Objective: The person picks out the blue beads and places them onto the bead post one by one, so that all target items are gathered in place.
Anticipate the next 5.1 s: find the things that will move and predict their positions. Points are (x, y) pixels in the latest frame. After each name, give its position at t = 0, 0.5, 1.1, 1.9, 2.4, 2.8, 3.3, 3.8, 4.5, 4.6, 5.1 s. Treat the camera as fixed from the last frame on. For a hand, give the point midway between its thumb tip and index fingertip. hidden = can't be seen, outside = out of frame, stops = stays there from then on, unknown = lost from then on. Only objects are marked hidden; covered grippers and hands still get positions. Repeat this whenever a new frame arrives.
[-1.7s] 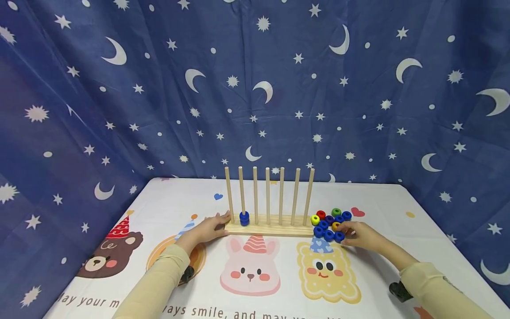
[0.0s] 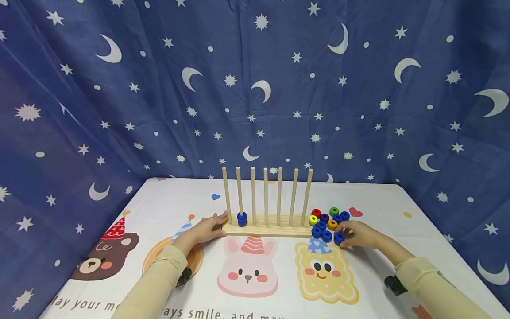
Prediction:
blue bead: (339, 238) (339, 238) (340, 237) (334, 237) (326, 234) (319, 228) (309, 218) (298, 215) (285, 209) (283, 206) (269, 198)
right hand: (337, 241) (335, 239) (336, 240) (331, 238) (321, 234) (315, 229) (308, 219) (296, 216) (283, 209) (280, 207) (267, 199)

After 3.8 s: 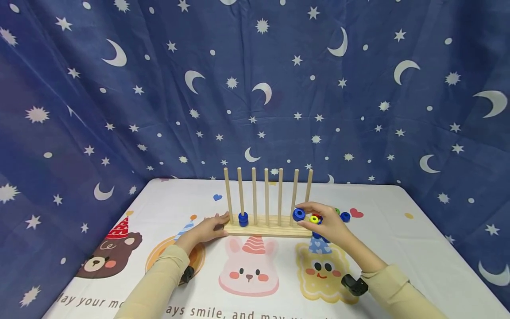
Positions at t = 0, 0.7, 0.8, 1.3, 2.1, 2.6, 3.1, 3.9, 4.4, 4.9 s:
blue bead: (299, 214) (286, 208) (283, 206) (269, 198) (252, 173) (244, 166) (240, 163) (237, 162) (238, 169) (243, 212)
right hand: (297, 215) (284, 209) (281, 207) (268, 199) (250, 174) (242, 167) (238, 163) stops

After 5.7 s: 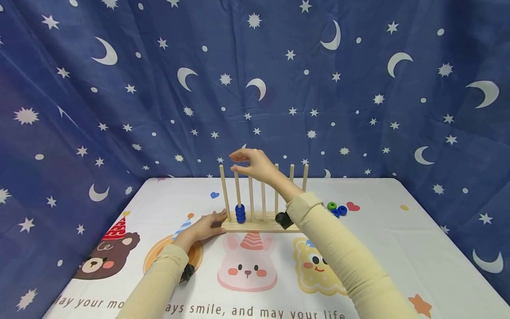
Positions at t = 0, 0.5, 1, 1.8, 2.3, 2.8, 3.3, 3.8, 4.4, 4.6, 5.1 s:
right hand: (230, 163) (236, 164) (241, 166) (254, 185) (267, 192) (289, 198) (312, 195) (328, 188) (340, 199) (342, 205) (340, 209)

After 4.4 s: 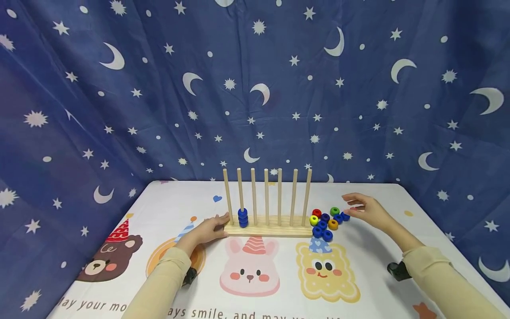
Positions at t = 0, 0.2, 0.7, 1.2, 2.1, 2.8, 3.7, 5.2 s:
right hand: (343, 204) (345, 209) (343, 214) (348, 214) (345, 218) (345, 218) (339, 216) (338, 209)

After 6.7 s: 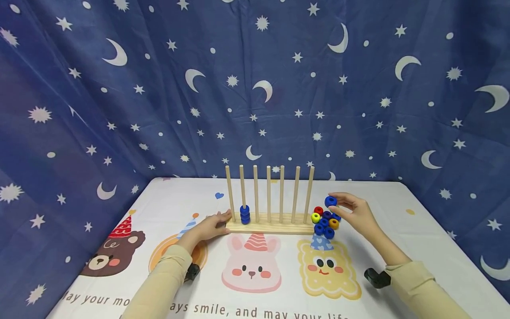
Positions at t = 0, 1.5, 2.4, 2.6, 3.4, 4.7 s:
blue bead: (331, 201) (289, 188) (270, 171) (267, 167) (251, 160) (242, 184)
right hand: (329, 201) (288, 189) (267, 173) (265, 169) (249, 160) (236, 164)

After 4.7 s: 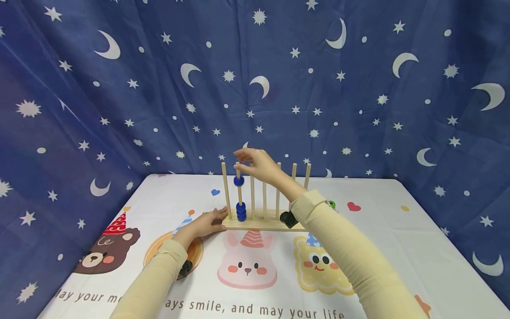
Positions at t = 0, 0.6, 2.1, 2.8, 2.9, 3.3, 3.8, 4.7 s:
blue bead: (238, 181) (240, 201) stops
right hand: (233, 161) (234, 161) (248, 169) (288, 181) (292, 184) (311, 195) (325, 203) (336, 206)

